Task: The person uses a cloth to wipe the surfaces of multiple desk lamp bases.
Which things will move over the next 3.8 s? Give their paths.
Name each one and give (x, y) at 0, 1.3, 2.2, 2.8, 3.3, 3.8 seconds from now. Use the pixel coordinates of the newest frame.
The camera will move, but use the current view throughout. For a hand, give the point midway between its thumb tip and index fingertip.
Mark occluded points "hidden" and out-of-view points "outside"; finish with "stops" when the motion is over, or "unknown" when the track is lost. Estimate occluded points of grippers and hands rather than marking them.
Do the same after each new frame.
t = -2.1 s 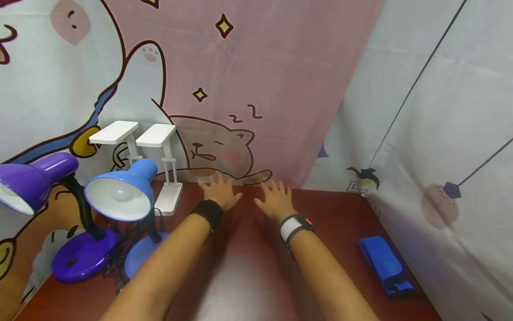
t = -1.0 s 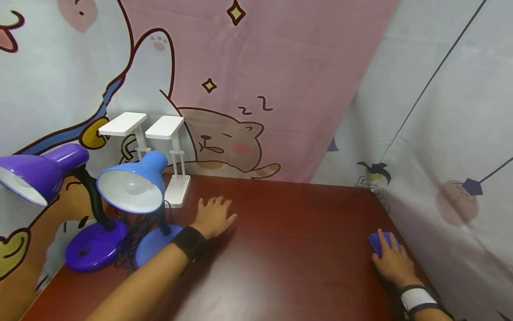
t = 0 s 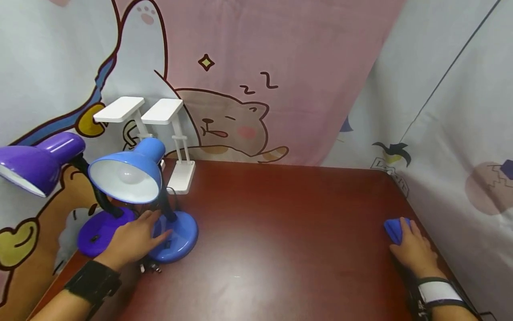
blue cloth: (396, 230) (308, 210) (273, 219) (276, 217) (277, 215) (281, 231)
blue gooseneck desk lamp: (143, 195) (267, 181) (279, 179) stops
left hand: (164, 226) (261, 209) stops
right hand: (401, 233) (312, 213) (273, 222) (277, 221) (278, 224) (283, 237)

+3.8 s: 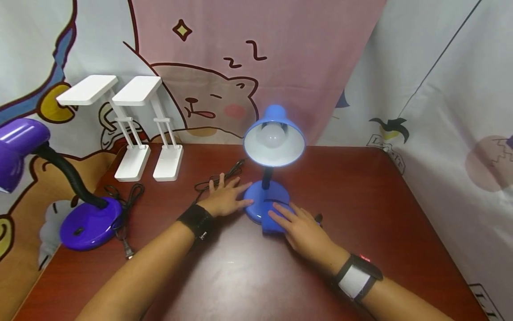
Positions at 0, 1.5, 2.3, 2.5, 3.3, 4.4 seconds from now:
blue cloth: (273, 220) (283, 187) (272, 220) (262, 204) (245, 177) (260, 198)
left hand: (253, 192) (251, 192) (248, 189) (242, 189) (239, 180) (254, 202)
right hand: (276, 224) (283, 193) (271, 213) (260, 189) (249, 186) (264, 207)

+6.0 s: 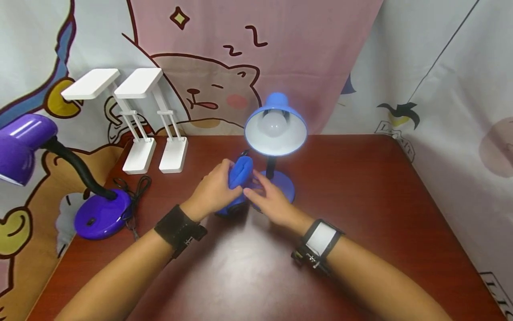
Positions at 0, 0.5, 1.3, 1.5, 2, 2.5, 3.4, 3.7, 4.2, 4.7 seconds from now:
blue cloth: (239, 178) (235, 179) (234, 175) (236, 175) (241, 179) (241, 176) (275, 182) (296, 180) (300, 181) (303, 181)
blue gooseneck desk lamp: (273, 152) (274, 153) (310, 144) (335, 139) (416, 128) (433, 124) stops
white folding desk lamp: (165, 112) (165, 112) (165, 112) (165, 112) (165, 112) (165, 112) (165, 112) (165, 112) (177, 115) (242, 137)
right hand: (247, 182) (248, 185) (278, 189) (298, 184) (359, 173) (341, 165) (279, 173) (298, 170) (305, 171) (308, 170)

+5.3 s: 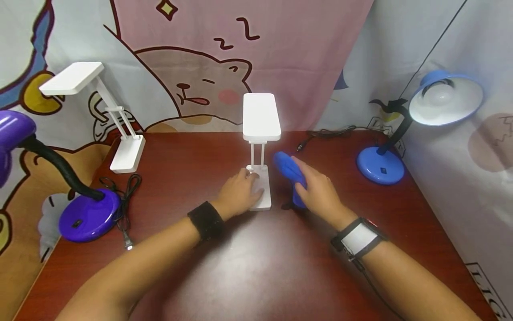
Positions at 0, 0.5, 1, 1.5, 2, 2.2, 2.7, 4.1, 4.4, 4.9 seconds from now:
blue cloth: (291, 174) (251, 181) (257, 200) (257, 197) (277, 181) (278, 173) (276, 193) (252, 211) (261, 212) (263, 213)
left hand: (259, 184) (247, 174) stops
right hand: (294, 170) (258, 185) (260, 202) (260, 201) (281, 180) (281, 165) (275, 184) (254, 220) (262, 221) (265, 223)

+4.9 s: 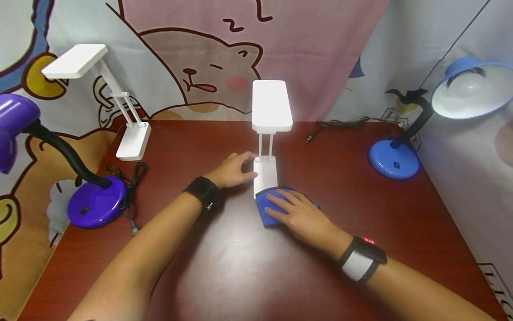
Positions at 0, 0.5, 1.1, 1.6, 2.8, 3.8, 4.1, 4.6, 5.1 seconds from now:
blue cloth: (272, 206) (258, 193) (243, 161) (264, 147) (247, 156) (252, 189) (240, 181) stops
white folding desk lamp: (267, 133) (267, 133) (267, 133) (267, 133) (267, 133) (267, 133) (266, 131) (311, 127) (356, 116)
left hand: (256, 165) (239, 156) (239, 158) (256, 144) (244, 159) (250, 185) (240, 176) stops
right hand: (273, 216) (257, 179) (250, 164) (257, 191) (257, 191) (261, 191) (253, 188) (291, 182) (334, 168)

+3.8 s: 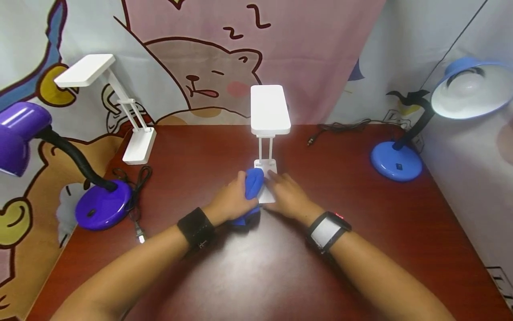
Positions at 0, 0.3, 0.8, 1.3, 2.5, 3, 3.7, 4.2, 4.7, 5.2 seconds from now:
blue cloth: (252, 191) (241, 183) (242, 183) (242, 186) (275, 172) (299, 179) (304, 179) (302, 180) (286, 166) (251, 176)
white folding desk lamp: (266, 136) (266, 134) (311, 129) (356, 117) (365, 109) stops
white folding desk lamp: (127, 101) (127, 101) (127, 101) (127, 101) (127, 101) (147, 103) (170, 105) (229, 125) (257, 134) (258, 135)
left hand: (251, 187) (241, 178) (239, 176) (239, 178) (269, 173) unknown
right hand: (262, 192) (254, 190) (292, 184) (335, 169) (271, 170) (304, 172) (309, 171) (309, 172) (291, 168) (255, 182)

